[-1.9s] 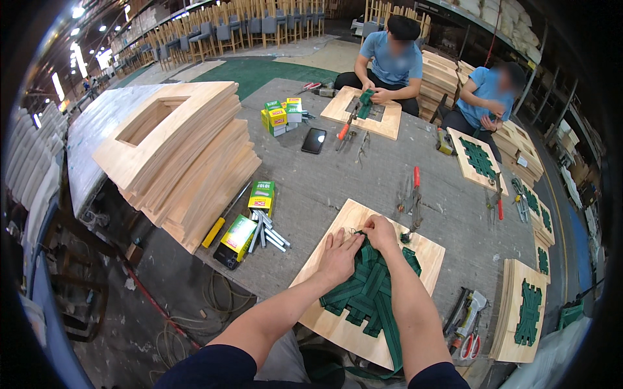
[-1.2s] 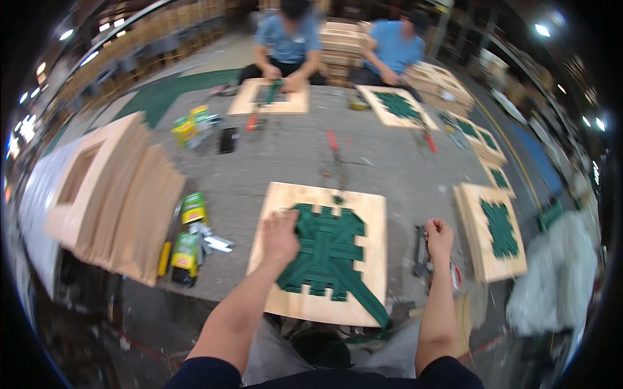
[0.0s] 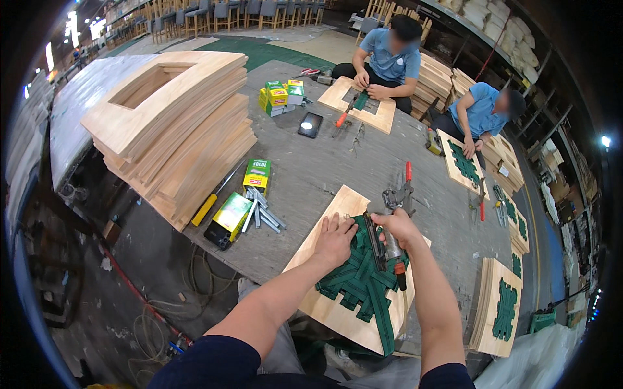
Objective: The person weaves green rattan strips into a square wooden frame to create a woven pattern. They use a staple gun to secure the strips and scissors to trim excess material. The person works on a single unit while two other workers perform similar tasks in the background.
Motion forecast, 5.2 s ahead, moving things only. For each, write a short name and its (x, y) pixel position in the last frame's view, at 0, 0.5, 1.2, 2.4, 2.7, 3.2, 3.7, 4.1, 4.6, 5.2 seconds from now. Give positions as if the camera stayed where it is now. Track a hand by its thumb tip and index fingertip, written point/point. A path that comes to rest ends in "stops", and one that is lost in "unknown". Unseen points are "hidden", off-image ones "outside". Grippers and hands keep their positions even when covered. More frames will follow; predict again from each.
pneumatic staple gun: (387, 243) (381, 241) (375, 240) (394, 245) (442, 294) (441, 311) stops
long green webbing strip: (384, 323) (384, 323) (384, 323) (384, 323) (384, 323) (384, 323) (388, 337) (398, 357) (388, 344) (385, 327)
left hand: (348, 240)/(356, 224) (347, 241)/(356, 224) (347, 242)/(354, 232) (347, 240)/(355, 231) (340, 239)/(348, 229) (335, 230)/(337, 222) (358, 345)/(358, 345) (403, 347)/(403, 359) (399, 365)/(393, 375) (363, 347)/(389, 324)
right hand: (373, 216)/(379, 217) (366, 216)/(370, 221) (360, 221)/(364, 223) (384, 226)/(388, 227) (447, 272)/(443, 277) (417, 321)/(422, 317) (381, 351)/(385, 346) (403, 383)/(399, 386) (387, 325)/(371, 332) (381, 330)/(372, 338)

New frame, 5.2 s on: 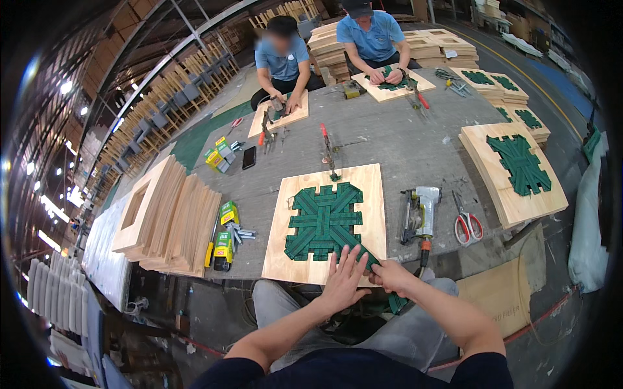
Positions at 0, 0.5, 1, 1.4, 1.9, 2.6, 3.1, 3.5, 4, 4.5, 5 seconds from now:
pneumatic staple gun: (422, 213) (422, 213) (422, 213) (422, 213) (422, 213) (422, 213) (413, 213) (436, 225) (380, 257) (378, 259) (372, 267)
long green webbing strip: (368, 260) (379, 280) (383, 285) (383, 283) (383, 276) (375, 274) (371, 273) (376, 268) (379, 264) (380, 266) (366, 252)
left hand: (368, 289)/(367, 255) (357, 283)/(372, 257) (355, 281)/(373, 261) (360, 283)/(376, 260) (391, 301)/(387, 291) (395, 283)/(400, 278) (396, 284)/(395, 278) (401, 283)/(401, 278) (402, 282)/(400, 273) (403, 282)/(402, 272) (401, 285)/(399, 278)
right hand: (373, 265)/(371, 277) (391, 292)/(391, 303) (396, 299)/(398, 308) (397, 297)/(402, 303) (393, 292)/(396, 293) (415, 256)/(417, 254) (419, 206)/(430, 208) (430, 203)/(438, 196) (368, 252)/(375, 249) (367, 258)/(373, 252) (361, 267)/(368, 258)

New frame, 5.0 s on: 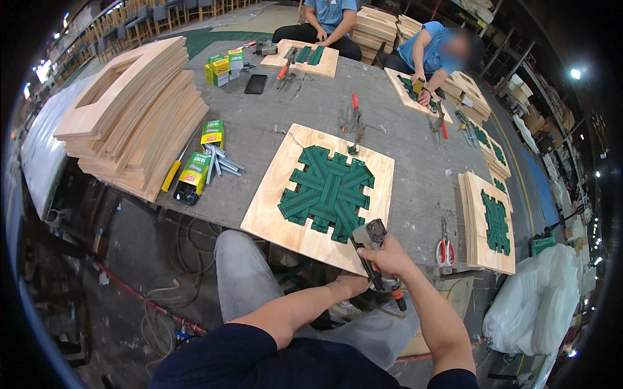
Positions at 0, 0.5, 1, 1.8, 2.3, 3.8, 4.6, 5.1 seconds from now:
pneumatic staple gun: (376, 257) (395, 257) (389, 253) (378, 253) (401, 253) (414, 236) stops
red and white scissors: (445, 246) (445, 246) (445, 246) (445, 246) (445, 246) (432, 248) (378, 237) (377, 241)
long green webbing strip: (354, 237) (368, 257) (331, 248) (331, 249) (330, 249) (329, 250) (333, 250) (336, 250)
left hand: (375, 280)/(372, 272) (385, 282)/(381, 292) (354, 206)/(355, 208) (350, 207)/(349, 211) (346, 207)/(346, 207) (357, 206)/(359, 211) (363, 217)/(363, 222) (366, 221)/(366, 225)
right hand: (360, 252)/(365, 245) (382, 248)/(384, 242) (375, 243)/(379, 238) (362, 248)/(367, 244) (391, 231)/(394, 229) (427, 250)/(434, 231) (386, 243)/(379, 229) (378, 244)/(375, 231)

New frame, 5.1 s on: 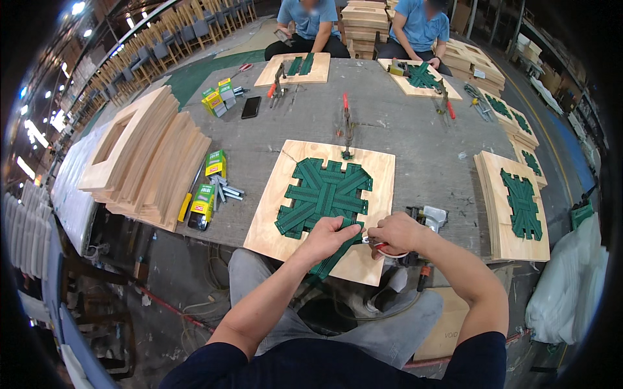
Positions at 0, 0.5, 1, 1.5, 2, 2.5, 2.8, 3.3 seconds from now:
red and white scissors: (380, 244) (421, 237) (447, 232) (467, 227) stops
long green webbing strip: (329, 261) (295, 254) (282, 237) (287, 244) (285, 241) (286, 245) (289, 243) (269, 251)
red-handled toggle clamp: (347, 123) (347, 123) (347, 123) (347, 123) (353, 119) (345, 106) stops
left hand: (356, 228)/(360, 231) (292, 220)/(296, 209) (301, 198)/(293, 199) (308, 209)/(303, 206) (305, 213)/(310, 199) (305, 208)/(298, 207) (306, 200)/(298, 202) (264, 231)/(273, 223)
right hand: (381, 247)/(377, 235) (414, 239)/(428, 224) (438, 197)/(444, 186) (360, 106)/(367, 102) (342, 81)/(346, 86) (364, 180)/(360, 179) (340, 295)/(335, 292) (371, 247)/(359, 242)

